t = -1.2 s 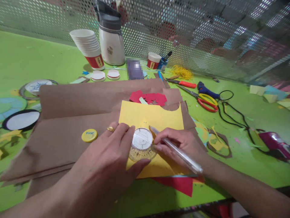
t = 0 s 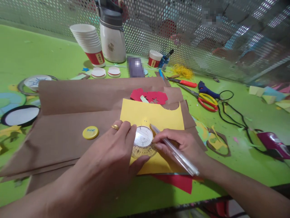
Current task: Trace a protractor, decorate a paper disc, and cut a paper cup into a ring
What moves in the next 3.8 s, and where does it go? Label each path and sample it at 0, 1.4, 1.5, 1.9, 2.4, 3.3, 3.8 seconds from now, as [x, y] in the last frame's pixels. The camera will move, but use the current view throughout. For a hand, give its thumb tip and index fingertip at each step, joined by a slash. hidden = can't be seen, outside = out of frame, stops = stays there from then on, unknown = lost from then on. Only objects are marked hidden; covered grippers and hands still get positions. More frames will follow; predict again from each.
clear silver pen: [174, 150] [171, 134] [171, 134] [172, 135] [172, 135] [185, 137] [186, 137]
right hand: [155, 145]/[153, 148] [150, 133]/[148, 136] [150, 132]/[147, 136] [150, 132]/[147, 136] [151, 132]/[148, 135] [159, 136]/[159, 140] [160, 136]/[159, 141]

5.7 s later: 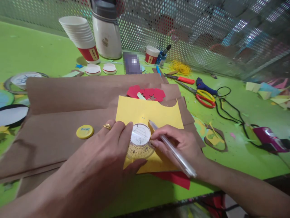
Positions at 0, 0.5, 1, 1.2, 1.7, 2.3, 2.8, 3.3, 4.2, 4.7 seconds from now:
clear silver pen: [172, 148] [172, 148] [171, 148] [170, 148] [170, 147] [170, 149] [170, 149] [169, 149] [170, 149] [195, 132]
left hand: [138, 154]/[134, 145] [134, 157]/[129, 155] [134, 156]/[129, 152] [136, 157]/[128, 151] [134, 156]/[127, 149] [136, 154]/[130, 150] [136, 156]/[130, 149] unknown
right hand: [153, 143]/[151, 143] [152, 143]/[151, 144] [152, 143]/[151, 143] [152, 144]/[151, 143] [152, 144]/[151, 143] [151, 144]/[151, 144] [151, 145]/[150, 145] [151, 145]/[151, 146] [153, 143]/[151, 142] [165, 129]/[157, 130]

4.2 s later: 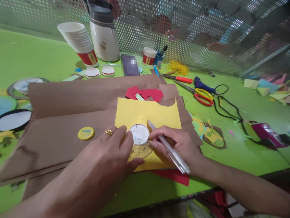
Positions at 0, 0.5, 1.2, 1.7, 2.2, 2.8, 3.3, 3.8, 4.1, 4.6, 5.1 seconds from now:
clear silver pen: [168, 147] [190, 130] [170, 129] [167, 137] [167, 139] [167, 135] [170, 138] [177, 140] [179, 142] [181, 141] [176, 142]
right hand: [151, 142]/[150, 141] [162, 128]/[154, 129] [148, 130]/[148, 135] [146, 136]/[144, 140] [146, 137]/[143, 140] [146, 135]/[143, 139] [148, 136]/[146, 141] [154, 138]/[153, 144] [156, 138]/[155, 144] [157, 138]/[156, 144] [155, 138]/[152, 134]

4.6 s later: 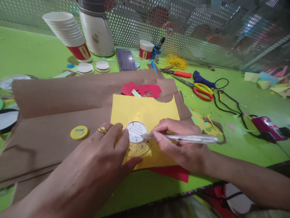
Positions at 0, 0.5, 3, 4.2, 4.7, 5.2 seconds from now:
clear silver pen: [179, 138] [174, 139] [167, 150] [167, 153] stops
left hand: [130, 154]/[127, 144] [131, 153]/[128, 141] [118, 175]/[136, 155] [121, 182]/[136, 160] [121, 184]/[136, 158] [127, 183]/[136, 158]
right hand: [154, 136]/[153, 142] [152, 135]/[149, 132] [147, 141]/[145, 145] [146, 145]/[144, 146] stops

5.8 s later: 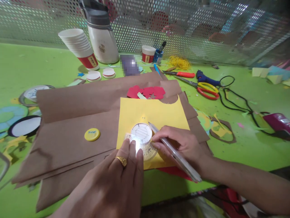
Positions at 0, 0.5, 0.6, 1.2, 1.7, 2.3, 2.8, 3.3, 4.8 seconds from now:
clear silver pen: [174, 151] [174, 152] [174, 152] [174, 152] [174, 152] [173, 152] [174, 152] [174, 152] [200, 124]
right hand: [154, 144]/[153, 146] [154, 144]/[152, 146] [154, 144]/[152, 146] [154, 144]/[153, 146] [154, 145]/[152, 146] [154, 144]/[152, 146] [154, 146]/[152, 146] [155, 145]/[152, 147] [165, 124]/[161, 128]

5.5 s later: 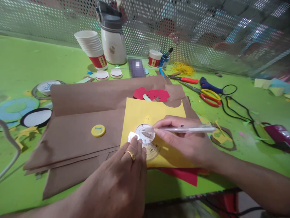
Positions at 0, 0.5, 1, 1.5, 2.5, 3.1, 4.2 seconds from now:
clear silver pen: [179, 130] [179, 127] [178, 134] [176, 137] [180, 138] [185, 138] [217, 130]
right hand: [156, 132]/[153, 133] [160, 128]/[161, 132] [156, 134]/[158, 138] [155, 135]/[155, 140] [158, 137]/[159, 142] [162, 137]/[163, 143] [182, 122]/[181, 126]

